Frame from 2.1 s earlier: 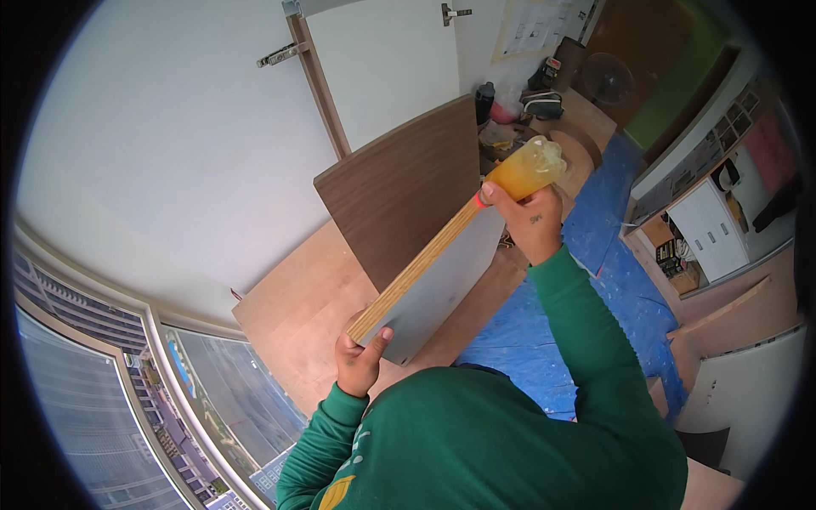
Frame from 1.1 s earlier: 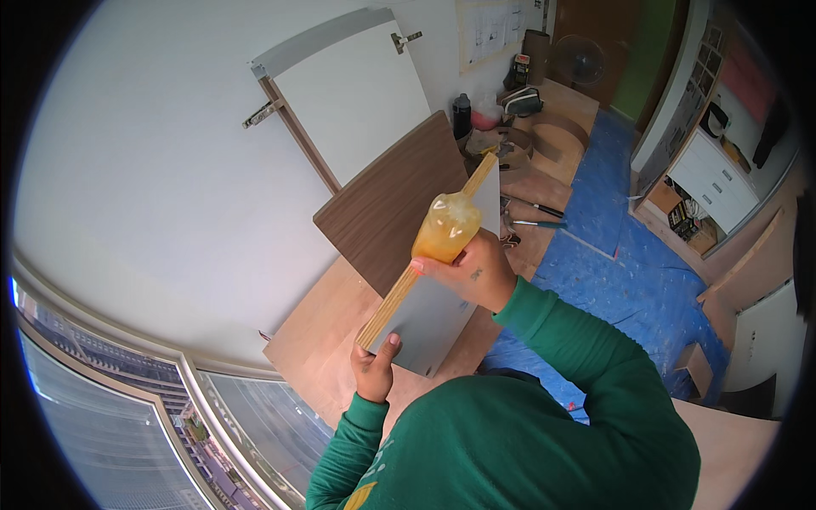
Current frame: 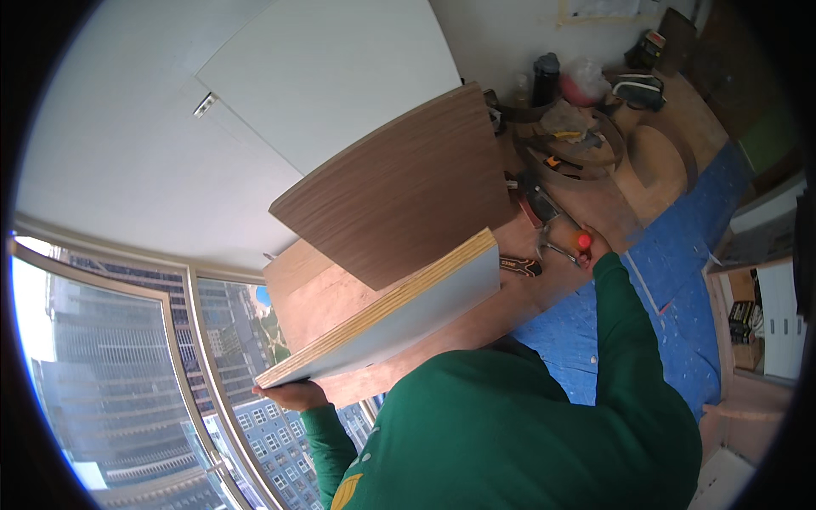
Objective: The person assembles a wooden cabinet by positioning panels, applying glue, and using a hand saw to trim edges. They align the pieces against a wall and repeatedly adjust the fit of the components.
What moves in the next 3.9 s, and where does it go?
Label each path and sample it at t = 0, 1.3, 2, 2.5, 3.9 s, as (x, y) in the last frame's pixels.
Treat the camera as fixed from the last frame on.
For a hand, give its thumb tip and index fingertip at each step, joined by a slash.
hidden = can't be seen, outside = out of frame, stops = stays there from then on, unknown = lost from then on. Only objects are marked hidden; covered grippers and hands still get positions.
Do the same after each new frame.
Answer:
left hand: (251, 389)/(264, 361) (260, 400)/(283, 372) (265, 398)/(275, 366) (266, 392)/(284, 360) (300, 377)/(299, 365)
right hand: (583, 220)/(579, 238) (594, 224)/(585, 236) (607, 249)/(607, 256) (548, 288)/(548, 266) (500, 278)/(496, 261)

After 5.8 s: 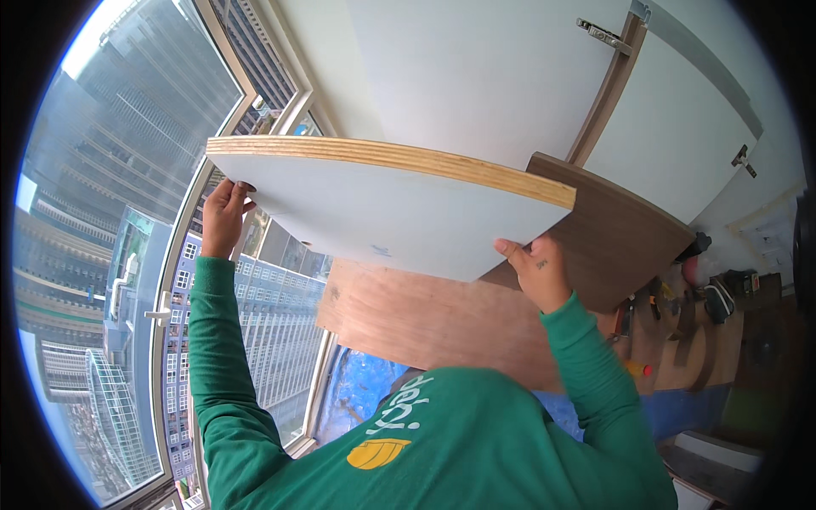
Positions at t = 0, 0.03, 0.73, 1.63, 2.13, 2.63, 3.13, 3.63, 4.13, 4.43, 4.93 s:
small white plywood panel: (383, 210) (380, 202) (397, 135) (413, 121) (417, 117) (446, 118) stops
brown wood-grain panel: (612, 236) (612, 236) (612, 236) (612, 236) (612, 236) (612, 236) (612, 236) (612, 236) (592, 234) (593, 236) (610, 270)
left hand: (243, 183)/(253, 187) (241, 171)/(251, 175) (308, 112)/(315, 115) (333, 89)/(337, 93) (324, 85)/(315, 84) (534, 255)/(523, 268) (720, 491)/(710, 491) (604, 239)/(598, 229) (558, 193)/(569, 152) (560, 192)/(579, 154) (586, 232)/(585, 212)
right hand: (498, 246)/(506, 234) (491, 231)/(500, 220) (482, 148)/(497, 139) (479, 118)/(510, 121) (499, 358)/(506, 364) (518, 394)/(526, 390) (562, 400)/(565, 400) (561, 425)/(560, 434) (565, 408)/(562, 415) (550, 421)/(547, 429) (640, 356)/(639, 349)

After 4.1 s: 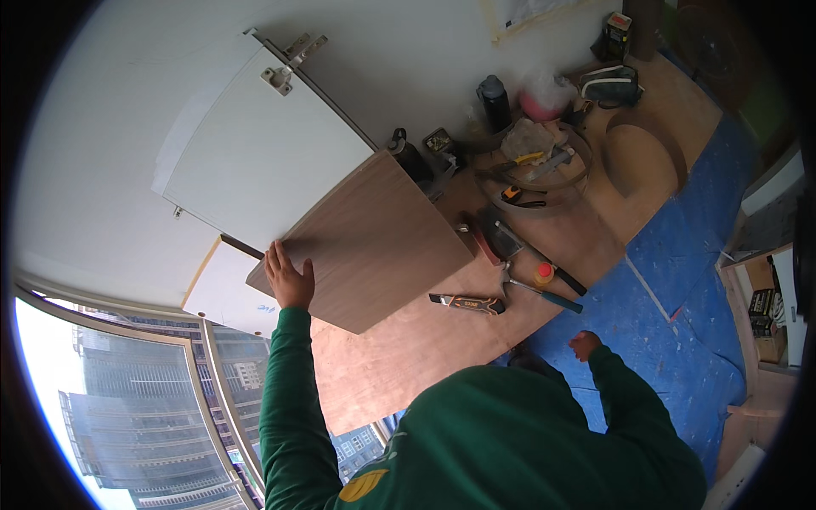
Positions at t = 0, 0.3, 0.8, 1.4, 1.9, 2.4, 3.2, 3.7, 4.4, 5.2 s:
brown wood-grain panel: (367, 242) (369, 244) (372, 267) (376, 295) (376, 300) (376, 300) (379, 275) (381, 275) (380, 274) (388, 301)
black and orange utility knife: (468, 303) (468, 303) (468, 303) (468, 303) (468, 303) (468, 303) (464, 302) (461, 299) (581, 327) (586, 248)
left hand: (305, 261)/(275, 240) (304, 260)/(279, 233) (302, 287)/(286, 280) (331, 318)/(312, 315) (338, 320)/(318, 319) (341, 314)/(319, 314) (320, 293)/(307, 294) (316, 292)/(303, 296) (308, 291)/(296, 295) (338, 335)/(313, 336)
right hand: (566, 342)/(571, 350) (568, 363)/(575, 370) (473, 297)/(474, 288) (439, 237)/(447, 228) (457, 238)/(460, 232) (461, 228)/(463, 226) (489, 323)/(487, 314) (482, 305)/(482, 299) (577, 353)/(589, 337) (582, 273)/(597, 268)

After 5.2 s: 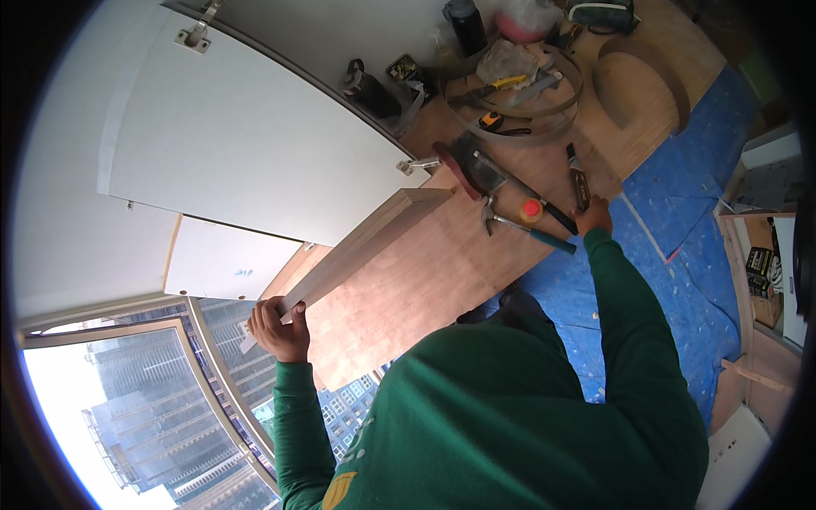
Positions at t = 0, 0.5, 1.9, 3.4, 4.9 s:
brown wood-grain panel: (357, 252) (368, 265) (355, 241) (390, 267) (276, 294)
metal file with black handle: (527, 191) (527, 191) (527, 191) (561, 177) (564, 205)
left hand: (304, 300)/(281, 303) (316, 315)/(292, 316) (305, 288)/(283, 270) (385, 315)/(379, 280) (348, 202)/(313, 209)
right hand: (575, 208)/(591, 203) (505, 206)/(505, 191) (544, 251)/(549, 245) (566, 229)/(569, 230) (555, 236)/(559, 236)

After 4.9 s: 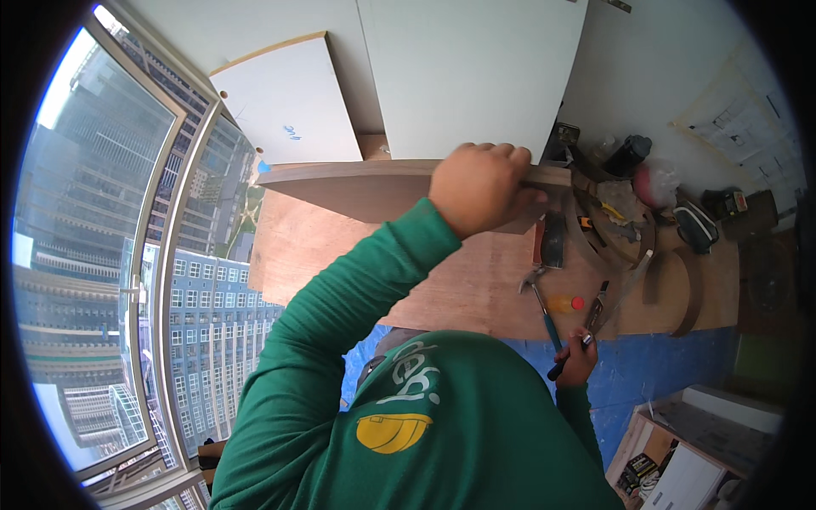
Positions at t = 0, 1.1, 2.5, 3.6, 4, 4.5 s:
brown wood-grain panel: (389, 191) (387, 231) (366, 232) (407, 234) (407, 246) (398, 252)
metal file with black handle: (602, 319) (568, 268) (538, 255) (590, 229) (544, 210) (539, 198)
left hand: (539, 199)/(508, 173) (194, 193)/(208, 174) (250, 186)/(241, 169) (392, 182)/(371, 197) (381, 203)/(375, 209) (383, 216)/(374, 218)
right hand: (572, 332)/(572, 334) (555, 259)/(527, 229) (514, 254)/(490, 233) (553, 272)/(550, 267) (505, 254)/(501, 245) (523, 236)/(511, 242)

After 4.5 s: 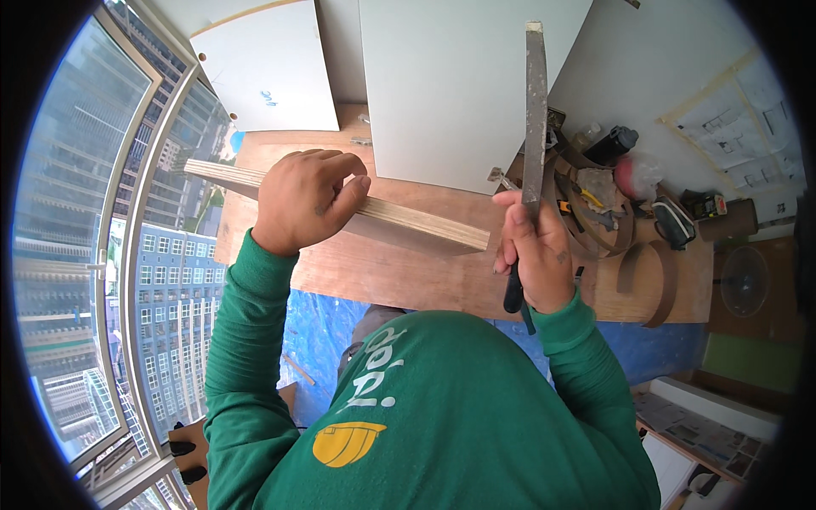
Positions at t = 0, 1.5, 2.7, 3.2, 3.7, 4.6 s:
brown wood-grain panel: (376, 219) (370, 205) (373, 216) (365, 213) (362, 220) (360, 220)
metal file with black handle: (530, 172) (500, 230) (460, 208) (456, 216) (458, 230) (512, 197)
left hand: (363, 180)/(352, 183) (322, 146)/(306, 165) (321, 154)/(303, 176) (317, 158)/(299, 180) (314, 166)/(298, 185) (310, 165)/(296, 184)
right hand: (512, 209)/(498, 216) (548, 278)/(530, 242) (529, 260)/(505, 222) (526, 262)/(502, 228) (525, 275)/(501, 242) (540, 256)/(535, 216)

